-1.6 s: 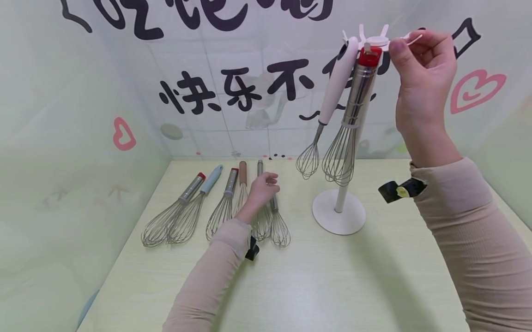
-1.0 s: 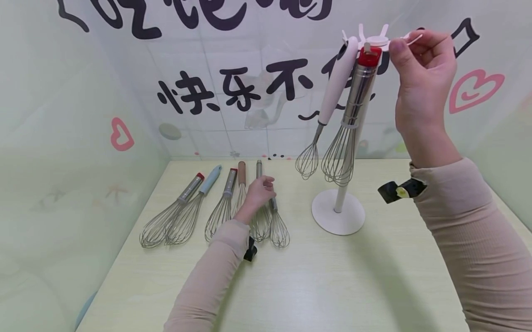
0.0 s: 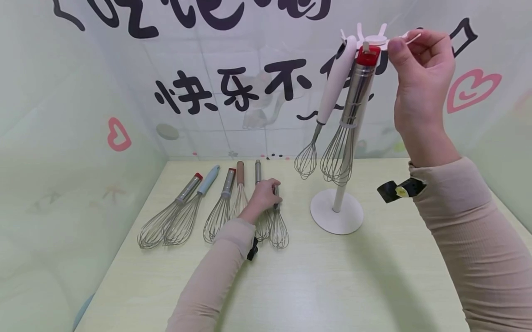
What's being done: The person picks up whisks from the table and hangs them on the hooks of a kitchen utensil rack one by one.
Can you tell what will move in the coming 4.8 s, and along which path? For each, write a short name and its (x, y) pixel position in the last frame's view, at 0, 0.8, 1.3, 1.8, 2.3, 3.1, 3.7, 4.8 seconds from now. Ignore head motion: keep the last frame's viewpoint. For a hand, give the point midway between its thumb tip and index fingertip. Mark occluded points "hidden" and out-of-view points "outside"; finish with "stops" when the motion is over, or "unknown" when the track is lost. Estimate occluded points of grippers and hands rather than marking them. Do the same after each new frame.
small steel whisk: (277, 214) (279, 213) (281, 208) (283, 197) (282, 181) (279, 168) (281, 164) (283, 158)
left hand: (274, 191) (274, 189) (275, 182) (275, 173) (272, 158) (268, 142) (270, 138) (273, 128)

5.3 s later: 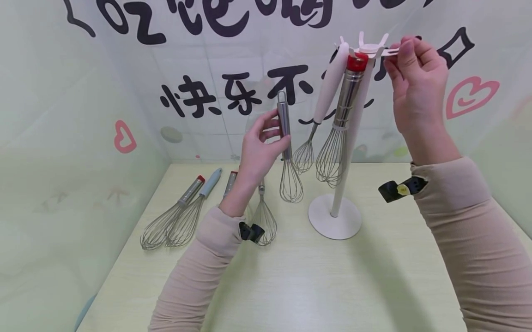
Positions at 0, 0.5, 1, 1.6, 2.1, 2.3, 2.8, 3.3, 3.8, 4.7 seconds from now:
small steel whisk: (287, 153) (289, 150) (289, 143) (295, 135) (293, 128) (292, 128) (297, 123) (304, 116) (306, 114) (306, 112)
white utensil rack: (348, 147) (343, 147) (336, 147) (336, 147) (333, 148) stops
left hand: (277, 124) (278, 121) (278, 116) (285, 108) (284, 102) (284, 100) (291, 96) (297, 93) stops
right hand: (394, 42) (381, 47) (367, 50) (368, 52) (363, 54) (361, 56) (366, 53) (377, 46) stops

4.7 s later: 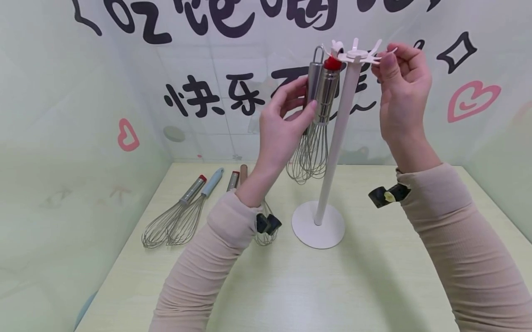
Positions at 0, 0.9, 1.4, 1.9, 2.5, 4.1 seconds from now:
small steel whisk: (310, 113) (316, 112) (319, 117) (321, 117) (321, 117) (319, 121)
left hand: (304, 91) (309, 89) (312, 95) (314, 101) (313, 112) (263, 161)

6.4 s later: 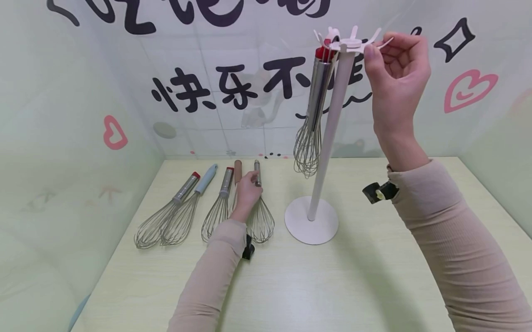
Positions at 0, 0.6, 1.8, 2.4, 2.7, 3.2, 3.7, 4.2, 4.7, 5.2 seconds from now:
large steel whisk: (260, 201) (260, 201) (262, 195) (262, 188) (263, 183) (264, 172) (266, 160) (269, 152) (267, 139) (274, 128)
left hand: (252, 180) (253, 182) (255, 176) (256, 169) (256, 166) (256, 154) (259, 142) (263, 133) (261, 123) (266, 116)

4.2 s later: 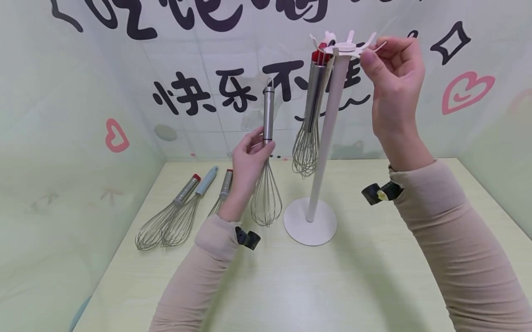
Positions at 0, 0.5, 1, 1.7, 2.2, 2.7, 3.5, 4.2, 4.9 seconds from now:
large steel whisk: (268, 153) (265, 140) (271, 130) (279, 127) (284, 129) (288, 131) (291, 136) (293, 141) (298, 136)
left hand: (262, 136) (260, 125) (265, 118) (273, 118) (279, 123) (282, 125) (287, 130) (289, 133) (293, 133)
right hand: (362, 50) (362, 52) (359, 52) (349, 55) (349, 54) (367, 43) (360, 42) stops

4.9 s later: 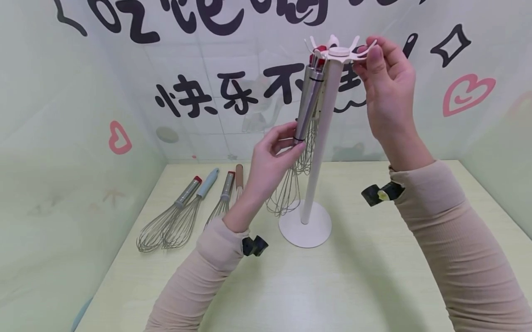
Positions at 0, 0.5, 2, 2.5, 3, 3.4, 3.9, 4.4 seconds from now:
left hand: (294, 135) (297, 134) (278, 133) (260, 136) (247, 144) (239, 153) (237, 164) (236, 172)
right hand: (361, 45) (361, 46) (359, 49) (356, 51) (351, 52) stops

